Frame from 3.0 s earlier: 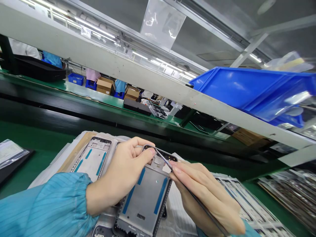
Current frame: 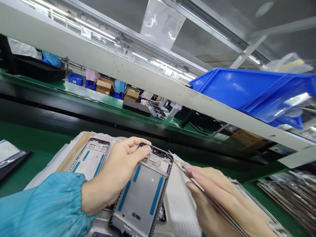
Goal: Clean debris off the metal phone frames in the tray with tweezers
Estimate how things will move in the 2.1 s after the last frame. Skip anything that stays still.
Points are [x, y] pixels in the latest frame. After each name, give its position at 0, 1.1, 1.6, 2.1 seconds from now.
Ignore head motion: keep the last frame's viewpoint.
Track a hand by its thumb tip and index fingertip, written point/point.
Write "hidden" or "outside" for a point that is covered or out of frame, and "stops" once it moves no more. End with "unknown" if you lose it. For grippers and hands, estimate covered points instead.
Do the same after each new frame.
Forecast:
metal tweezers: [206, 194] [196, 195] [214, 199] [217, 187]
left hand: [158, 147]/[154, 145] [167, 153]/[159, 153] [155, 149]/[154, 147] [153, 149]/[151, 138]
right hand: [186, 184]/[189, 176] [174, 179]/[170, 170] [189, 193]/[195, 177] [191, 174]/[203, 164]

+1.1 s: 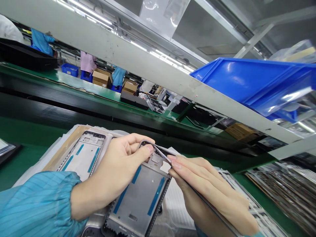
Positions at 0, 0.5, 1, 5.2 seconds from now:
metal phone frame with blue strips: [141, 192] [139, 188] [134, 184] [197, 185]
metal tweezers: [196, 191] [216, 195] [219, 183] [214, 164]
left hand: [166, 147]/[158, 146] [153, 143]/[152, 140] [151, 142]/[149, 131] outside
right hand: [172, 173]/[168, 165] [187, 188]/[197, 172] [191, 168]/[207, 159] [200, 165]/[196, 151]

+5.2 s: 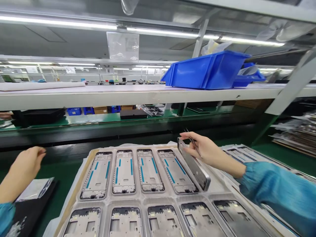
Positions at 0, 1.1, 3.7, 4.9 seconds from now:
metal phone frame with blue strips: [194, 164] [138, 172] stops
metal tweezers: [194, 142] [151, 161] [155, 156] [155, 158]
left hand: [44, 155]/[42, 154] [142, 150]/[137, 148] [144, 153]/[137, 149] [144, 157]/[137, 149]
right hand: [182, 146]/[181, 137] [144, 158]/[139, 155] [147, 163]/[145, 157] [148, 161]/[143, 158]

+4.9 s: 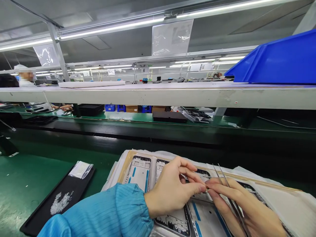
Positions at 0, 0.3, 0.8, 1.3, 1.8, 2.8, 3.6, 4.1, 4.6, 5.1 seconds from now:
metal tweezers: [232, 201] [228, 199] [226, 199] [228, 200] [230, 201] [245, 216] [257, 233] [262, 225] [266, 218] [273, 229]
tiny translucent part: hidden hidden [203, 184] hidden hidden [205, 178] [197, 176] [194, 172] [201, 177] [198, 176]
left hand: [208, 189]/[194, 172] [209, 191]/[196, 175] [210, 189]/[197, 177] [212, 189]/[195, 172] [208, 192]/[195, 173] [210, 182]/[189, 167] [201, 172]/[188, 165] [199, 169]/[190, 164] [199, 171]/[201, 181] [206, 173]/[196, 174]

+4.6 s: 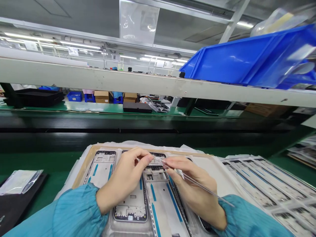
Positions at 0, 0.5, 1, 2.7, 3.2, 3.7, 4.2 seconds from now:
metal tweezers: [196, 182] [199, 189] [198, 187] [191, 175] [190, 172] [189, 169] [173, 166]
left hand: [155, 155]/[156, 164] [160, 157]/[153, 158] [159, 159]/[154, 157] [159, 162]/[157, 163] [160, 162]/[156, 167] unknown
right hand: [167, 169]/[165, 166] [170, 173]/[173, 171] [170, 173]/[172, 174] [166, 168]/[170, 172] [165, 166]/[170, 170] [165, 164]/[170, 169] [157, 167]/[162, 170]

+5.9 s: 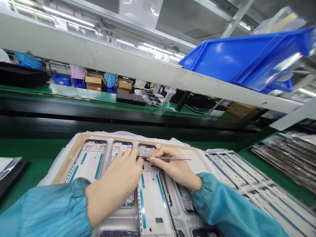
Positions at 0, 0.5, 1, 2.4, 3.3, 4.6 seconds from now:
metal phone frame with blue strips: [153, 196] [153, 196] [153, 196] [153, 196] [146, 200] [201, 177]
metal tweezers: [167, 158] [168, 159] [169, 159] [166, 162] [181, 172] [202, 156]
right hand: [149, 158]/[153, 162] [150, 158]/[154, 163] [151, 157]/[154, 162] [155, 153]/[153, 156] [161, 163]/[164, 155] [194, 152]/[187, 155]

